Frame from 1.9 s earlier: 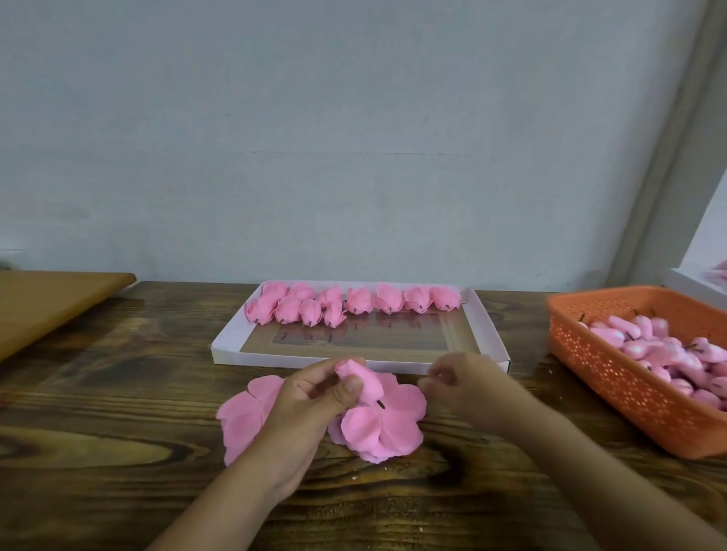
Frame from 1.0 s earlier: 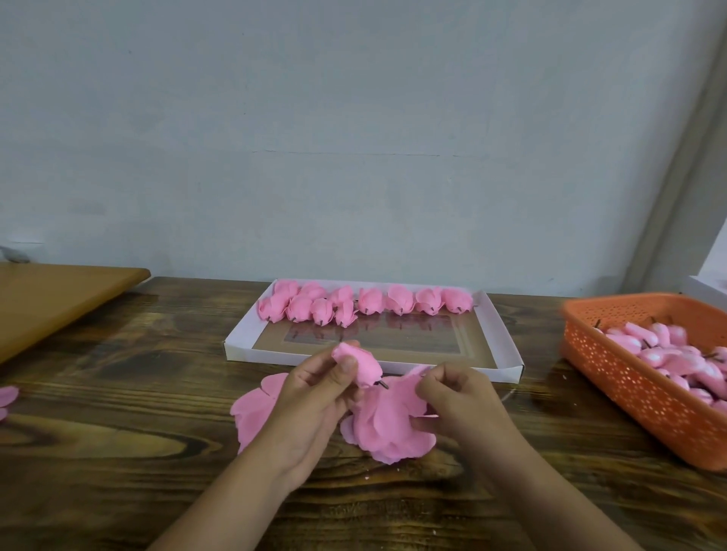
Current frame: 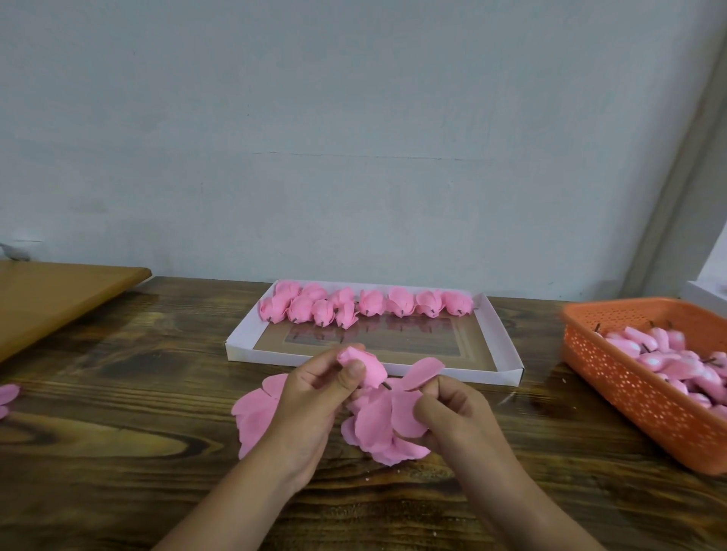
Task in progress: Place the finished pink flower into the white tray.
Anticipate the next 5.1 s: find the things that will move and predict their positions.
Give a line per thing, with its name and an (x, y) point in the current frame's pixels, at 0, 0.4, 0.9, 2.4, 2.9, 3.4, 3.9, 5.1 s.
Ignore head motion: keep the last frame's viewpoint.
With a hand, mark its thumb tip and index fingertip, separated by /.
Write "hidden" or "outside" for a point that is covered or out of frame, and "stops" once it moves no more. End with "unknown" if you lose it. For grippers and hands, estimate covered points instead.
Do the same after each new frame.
pink flower bud: (365, 366) (364, 365) (367, 369) (371, 371) (377, 384) (378, 384) (375, 385) (391, 389)
pink petal sheet: (394, 404) (386, 397) (373, 393) (380, 403) (383, 410) (379, 400) (374, 405) (389, 402)
left hand: (360, 364)/(372, 354) (359, 360)/(371, 357) (375, 361)/(384, 360) (369, 366)/(372, 357) (387, 391)/(383, 369) (380, 385)/(380, 365) (379, 377)/(383, 363) (387, 392)/(393, 365)
right hand: (412, 410)/(419, 428) (431, 400)/(403, 401) (396, 391)/(382, 380) (393, 420)/(391, 391) (402, 385)/(404, 404) (393, 411)/(386, 403) (398, 407)/(393, 382) (404, 406)/(397, 374)

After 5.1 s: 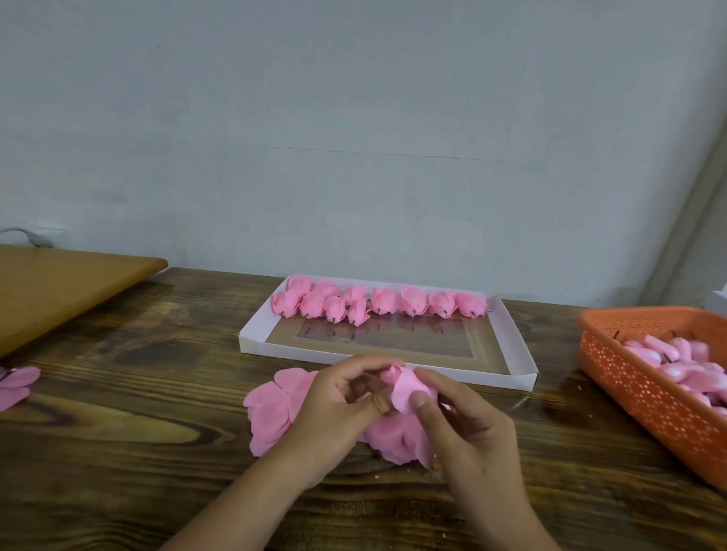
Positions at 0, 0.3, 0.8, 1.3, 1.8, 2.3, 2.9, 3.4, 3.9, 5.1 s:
pink flower bud: (404, 387) (404, 392) (401, 402) (398, 407) (388, 374) (397, 386) (403, 389) (402, 386) (397, 391) (407, 406)
pink petal sheet: (408, 400) (406, 403) (407, 415) (411, 428) (407, 396) (415, 405) (405, 399) (405, 403) (401, 403) (415, 431)
left hand: (400, 391)/(406, 364) (397, 396)/(402, 371) (411, 403)/(423, 372) (403, 406)/(420, 386) (379, 377)/(389, 351) (387, 387)/(401, 362) (398, 390)/(409, 367) (403, 383)/(408, 357) (399, 389)/(410, 354) (399, 408)/(411, 385)
right hand: (418, 406)/(412, 373) (415, 402)/(406, 372) (410, 398)/(387, 381) (409, 398)/(386, 388) (400, 420)/(411, 375) (433, 398)/(428, 385) (422, 407)/(413, 369) (431, 400)/(410, 372) (417, 400)/(401, 371) (417, 400)/(396, 388)

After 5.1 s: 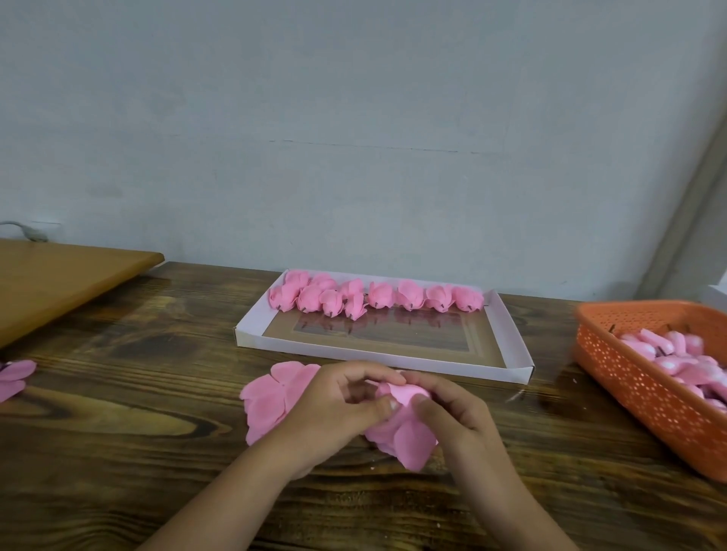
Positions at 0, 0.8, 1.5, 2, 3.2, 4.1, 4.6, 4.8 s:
pink flower bud: (402, 398) (392, 381) (395, 391) (396, 389) (383, 376) (389, 388) (397, 400) (400, 401)
pink petal sheet: (410, 423) (410, 395) (402, 396) (401, 395) (401, 389) (394, 392) (400, 403) (402, 403)
left hand: (395, 400)/(407, 377) (387, 377)/(393, 353) (387, 382)/(399, 361) (403, 389)/(412, 350) (375, 371)/(385, 353) (379, 388)/(401, 367) (385, 391)/(403, 371) (391, 389)/(407, 376)
right hand: (412, 392)/(391, 380) (425, 389)/(419, 383) (415, 400)/(396, 383) (412, 394)/(392, 370) (418, 396)/(425, 362) (392, 407)/(394, 387) (402, 403)/(392, 379) (402, 401)/(399, 365)

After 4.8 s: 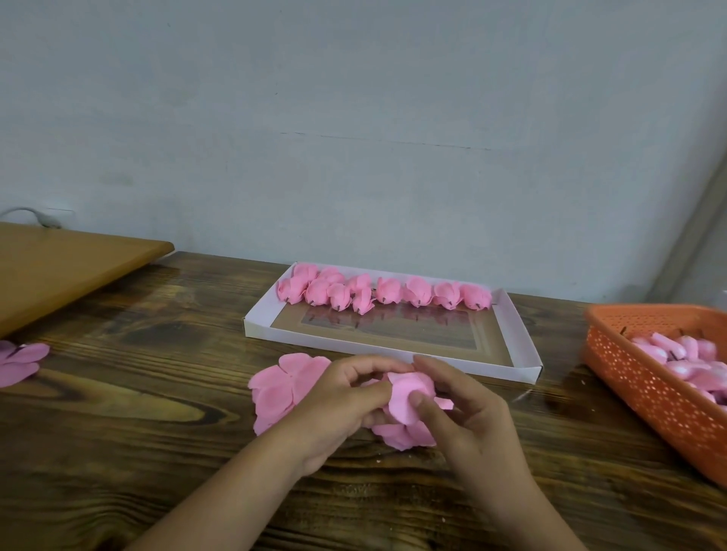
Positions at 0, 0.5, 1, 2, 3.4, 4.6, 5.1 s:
pink flower bud: (409, 395) (420, 376) (419, 385) (411, 396) (405, 384) (380, 392) (373, 391)
left hand: (400, 383)/(416, 370) (401, 373)/(415, 349) (418, 407)/(425, 402) (428, 424)/(432, 361) (429, 403)/(417, 344) (430, 386)/(436, 398) (413, 366)/(423, 404)
right hand: (411, 395)/(410, 359) (436, 376)/(416, 361) (428, 384)/(404, 374) (407, 415)/(394, 385) (413, 400)/(388, 376) (397, 405)/(359, 390) (381, 423)/(359, 439)

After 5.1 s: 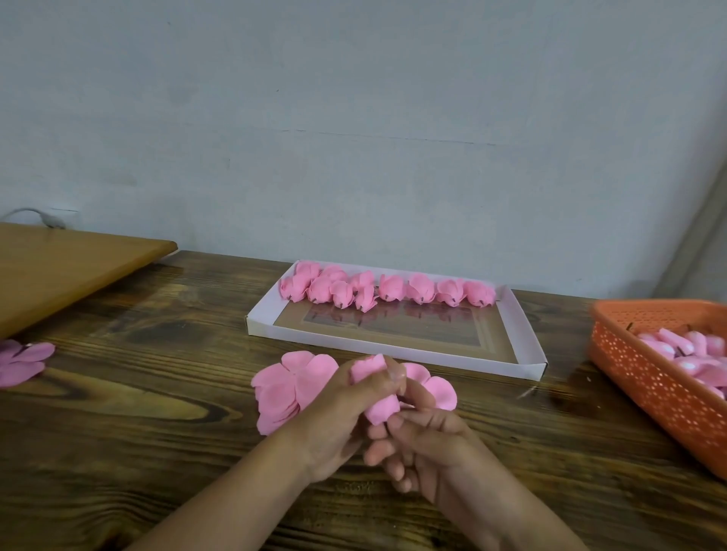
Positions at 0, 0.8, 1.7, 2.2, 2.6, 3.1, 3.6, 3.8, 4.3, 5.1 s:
pink flower bud: (376, 389) (375, 401) (377, 404) (373, 406) (369, 411) (367, 409) (382, 414) (375, 415) stops
left hand: (415, 364)/(426, 402) (387, 336)/(377, 382) (400, 345)/(393, 335) (395, 338)/(392, 341) (385, 343)/(393, 345) (383, 342)/(387, 341) (401, 358)/(404, 349) (395, 354)/(397, 345) (391, 353)/(394, 346) (388, 347)/(396, 341)
right hand: (384, 421)/(362, 437) (382, 429)/(381, 456) (362, 430)/(367, 390) (367, 425)/(369, 403) (369, 428)/(358, 404) (351, 429)/(364, 402) (366, 425)/(369, 397) (359, 429)/(371, 402) (367, 431)/(372, 402) (357, 431)/(362, 398)

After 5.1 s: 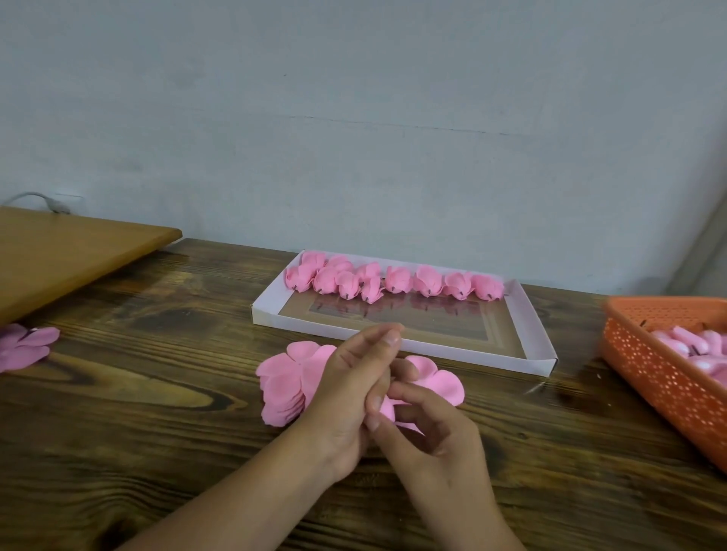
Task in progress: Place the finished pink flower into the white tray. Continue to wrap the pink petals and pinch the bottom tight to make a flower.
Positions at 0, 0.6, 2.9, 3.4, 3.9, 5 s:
pink flower bud: (384, 406) (432, 361) (398, 294) stops
left hand: (397, 338)/(405, 332) (433, 361)/(416, 312) (389, 281)/(385, 280) (388, 284)/(393, 279) (411, 336)/(427, 320) unknown
right hand: (364, 423)/(370, 390) (428, 387)/(437, 359) unknown

